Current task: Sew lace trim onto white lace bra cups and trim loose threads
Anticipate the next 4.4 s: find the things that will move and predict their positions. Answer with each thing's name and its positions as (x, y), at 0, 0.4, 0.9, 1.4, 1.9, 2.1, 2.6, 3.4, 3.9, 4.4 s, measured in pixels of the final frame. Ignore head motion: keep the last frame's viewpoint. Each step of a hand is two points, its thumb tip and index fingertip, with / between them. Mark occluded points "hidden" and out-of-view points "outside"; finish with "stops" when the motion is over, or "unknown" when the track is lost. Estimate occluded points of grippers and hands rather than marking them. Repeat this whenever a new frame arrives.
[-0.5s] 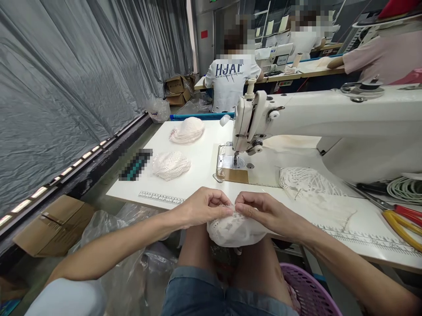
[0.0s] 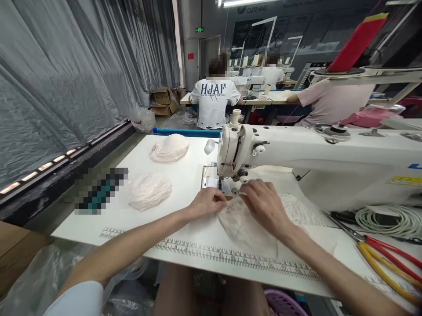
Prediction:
white lace bra cup: (245, 224) (240, 220) (235, 202) (235, 194) (235, 189) stops
left hand: (229, 204)/(227, 207) (220, 196)/(221, 194) (217, 192)/(217, 193) (214, 187)/(218, 189) (218, 194)/(222, 197) (218, 194)/(221, 197) (217, 192)/(219, 197) (215, 194)/(223, 194) (214, 189)/(222, 189) (212, 187)/(220, 191)
right hand: (242, 192)/(239, 196) (229, 209)/(227, 205) (228, 197)/(225, 193) (229, 200)/(222, 192) (227, 204)/(224, 202) (228, 204)/(224, 202) (229, 207)/(224, 208) (223, 209)/(224, 194) (225, 212)/(224, 196) (226, 212)/(228, 207)

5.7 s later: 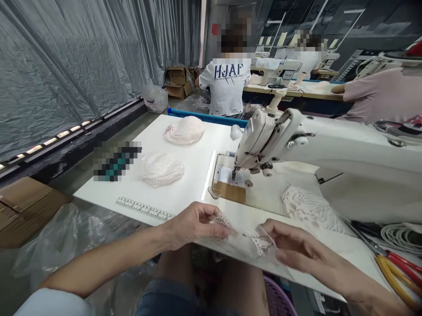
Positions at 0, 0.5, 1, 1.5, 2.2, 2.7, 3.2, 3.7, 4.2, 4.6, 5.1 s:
white lace bra cup: (241, 241) (216, 311) (216, 312) (219, 307) (217, 301) (217, 299) (217, 299) (221, 292) (217, 297) (217, 303) (201, 271)
left hand: (234, 233)/(233, 229) outside/(221, 309) outside/(222, 310) (223, 301)/(223, 297) (224, 300)/(222, 298) (223, 296)/(220, 294) (221, 282)/(219, 288) (221, 279)/(218, 284) (218, 282)/(219, 286) (221, 286)/(220, 288) (217, 240)/(212, 242)
right hand: (269, 242)/(261, 242) outside (223, 309)/outside (225, 300)/(231, 313) (223, 291)/(226, 290) (223, 283)/(229, 290) (221, 290)/(224, 284) (225, 283)/(223, 274) (223, 292)/(225, 294) (219, 289)/(225, 296) (217, 247)/(234, 263)

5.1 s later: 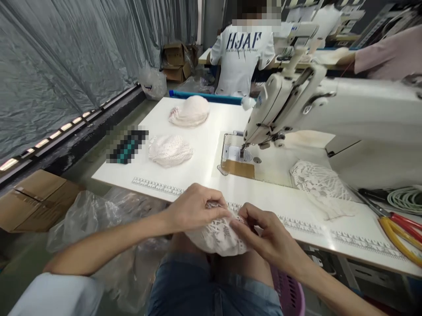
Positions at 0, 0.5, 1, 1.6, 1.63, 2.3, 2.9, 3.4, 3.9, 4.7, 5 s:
white lace bra cup: (219, 233) (219, 168) (221, 160) (221, 157) (221, 157) (222, 156) (225, 157) (231, 154) (231, 154) (226, 156) (225, 156)
left hand: (233, 207)/(228, 210) (241, 160)/(237, 160) (241, 161)/(239, 161) (223, 171)/(226, 177) (223, 170)/(225, 177) (247, 177)/(230, 174) (214, 155)/(226, 156) (232, 159)/(233, 157) (232, 159)/(235, 157) (220, 167)/(222, 171) (223, 171)/(224, 175)
right hand: (233, 213)/(249, 226) (258, 165)/(245, 163) (256, 167)/(242, 165) (256, 168)/(242, 165) (256, 168)/(242, 166) (255, 169)/(243, 168) (259, 169)/(243, 166) (259, 169)/(244, 166) (258, 170)/(243, 167) stops

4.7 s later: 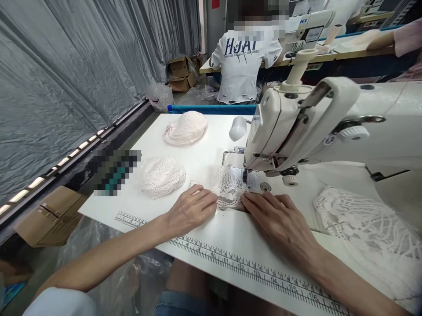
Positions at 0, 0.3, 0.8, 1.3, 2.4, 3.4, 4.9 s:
white lace bra cup: (221, 186) (219, 186) (219, 181) (221, 173) (215, 172) stops
white openwork lace panel: (368, 235) (368, 235) (368, 235) (368, 235) (362, 220) (292, 200) (302, 202)
left hand: (212, 203)/(216, 206) (215, 209)/(218, 212) (238, 197)/(242, 195) (238, 188)/(243, 180) (244, 190)/(244, 197) (243, 190)/(246, 193) (244, 190)/(248, 193)
right hand: (260, 206)/(243, 198) (258, 206)/(240, 200) (260, 205)/(243, 199) (254, 204)/(244, 193) (332, 209)/(325, 210) (267, 207)/(261, 195) (295, 208)/(285, 197)

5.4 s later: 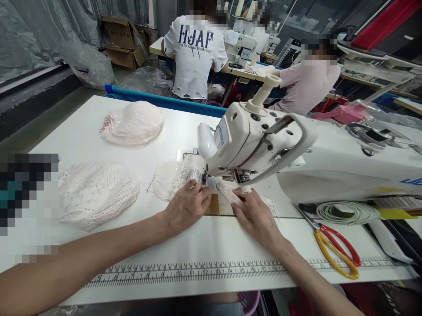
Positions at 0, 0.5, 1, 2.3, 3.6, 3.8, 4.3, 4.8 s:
white openwork lace panel: (245, 200) (245, 197) (246, 200) (243, 198) (240, 190) stops
right hand: (236, 204)/(233, 196) (242, 199)/(234, 201) (231, 206)/(218, 203) (222, 190)/(215, 195) (220, 196)/(212, 194) stops

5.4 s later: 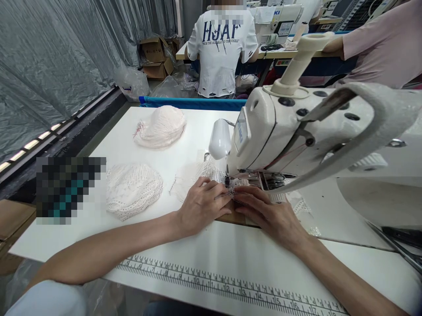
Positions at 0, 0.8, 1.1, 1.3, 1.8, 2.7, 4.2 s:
left hand: (233, 208)/(231, 198) (230, 201)/(230, 200) (229, 200)/(231, 198) (228, 199)/(231, 198) (229, 201)/(231, 199) (230, 202)/(231, 199) (229, 197)/(225, 195)

